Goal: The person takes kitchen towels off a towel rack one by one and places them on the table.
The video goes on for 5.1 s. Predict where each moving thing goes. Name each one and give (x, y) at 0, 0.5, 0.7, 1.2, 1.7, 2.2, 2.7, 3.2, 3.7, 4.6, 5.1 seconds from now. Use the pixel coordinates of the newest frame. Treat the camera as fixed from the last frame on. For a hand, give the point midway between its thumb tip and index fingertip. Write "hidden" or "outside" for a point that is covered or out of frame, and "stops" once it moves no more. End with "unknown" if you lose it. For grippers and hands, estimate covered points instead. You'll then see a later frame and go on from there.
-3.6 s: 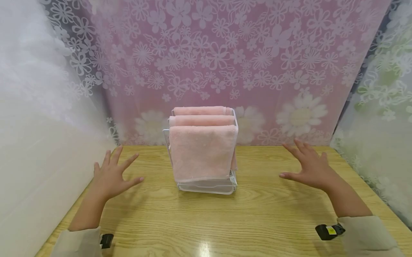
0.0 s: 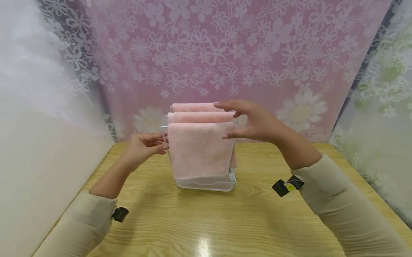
pink towel with white tag: (201, 149) (201, 149) (201, 149) (201, 150) (201, 150) (200, 150) (199, 144) (201, 142) (207, 137) (224, 128) (230, 119)
right hand: (224, 123) (211, 126) (208, 128) (202, 130) (202, 132) (204, 132) (204, 125) (206, 120) (215, 115) (234, 100) (247, 90)

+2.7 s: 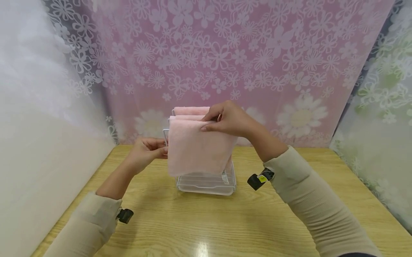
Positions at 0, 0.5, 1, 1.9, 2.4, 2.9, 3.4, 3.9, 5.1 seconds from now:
pink towel with white tag: (200, 147) (203, 145) (209, 140) (225, 131) (232, 122) (244, 111) (259, 106) (274, 96) (266, 134)
right hand: (205, 128) (208, 123) (217, 118) (236, 104) (249, 94) (268, 83) (287, 73) (302, 64) (276, 110)

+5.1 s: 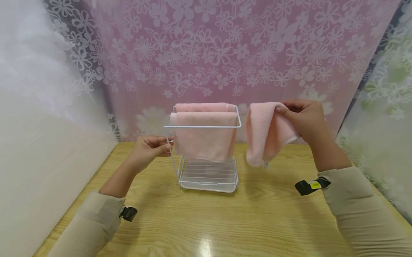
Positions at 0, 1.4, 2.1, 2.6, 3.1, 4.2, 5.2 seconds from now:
pink towel with white tag: (269, 131) (269, 163) (270, 166) (269, 167) (263, 163) stops
right hand: (279, 107) (290, 149) (297, 162) (292, 170) (285, 167) (286, 156) (265, 139)

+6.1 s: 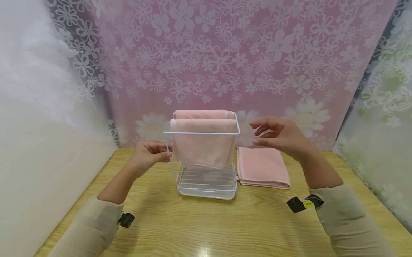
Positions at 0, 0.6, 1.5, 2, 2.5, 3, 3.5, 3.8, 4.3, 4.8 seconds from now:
pale pink towel: (203, 143) (203, 143) (203, 143) (203, 143) (203, 143) (204, 143) (204, 143) (204, 141) (203, 135) (206, 130)
right hand: (257, 135) (241, 124) (223, 114) (216, 115) (211, 121) (207, 125) (208, 123) (208, 120) (210, 112) (214, 105)

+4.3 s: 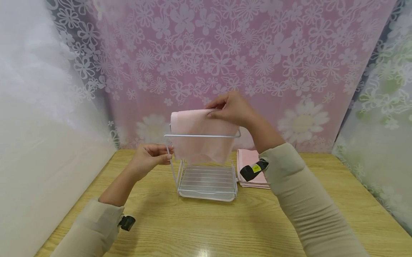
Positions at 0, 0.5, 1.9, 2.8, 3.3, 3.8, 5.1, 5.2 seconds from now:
pale pink towel: (203, 136) (206, 131) (224, 112) (239, 124) (280, 128) (299, 136) (331, 178) (330, 180)
right hand: (210, 113) (214, 107) (242, 91) (268, 105) (307, 98) (322, 107) (338, 155) (337, 156)

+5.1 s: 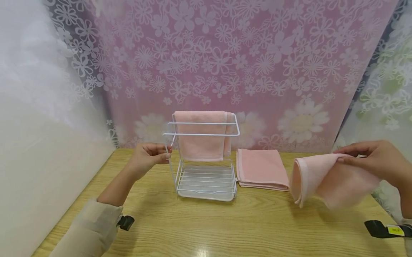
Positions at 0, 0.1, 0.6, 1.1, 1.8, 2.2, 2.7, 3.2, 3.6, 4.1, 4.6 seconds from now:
pale pink towel: (332, 180) (331, 182) (325, 176) (317, 175) (317, 174) (307, 175) stops
right hand: (339, 155) (338, 157) (330, 153) (320, 152) (324, 159) (317, 158) (302, 150) (288, 145) (279, 139) (265, 130) (253, 121)

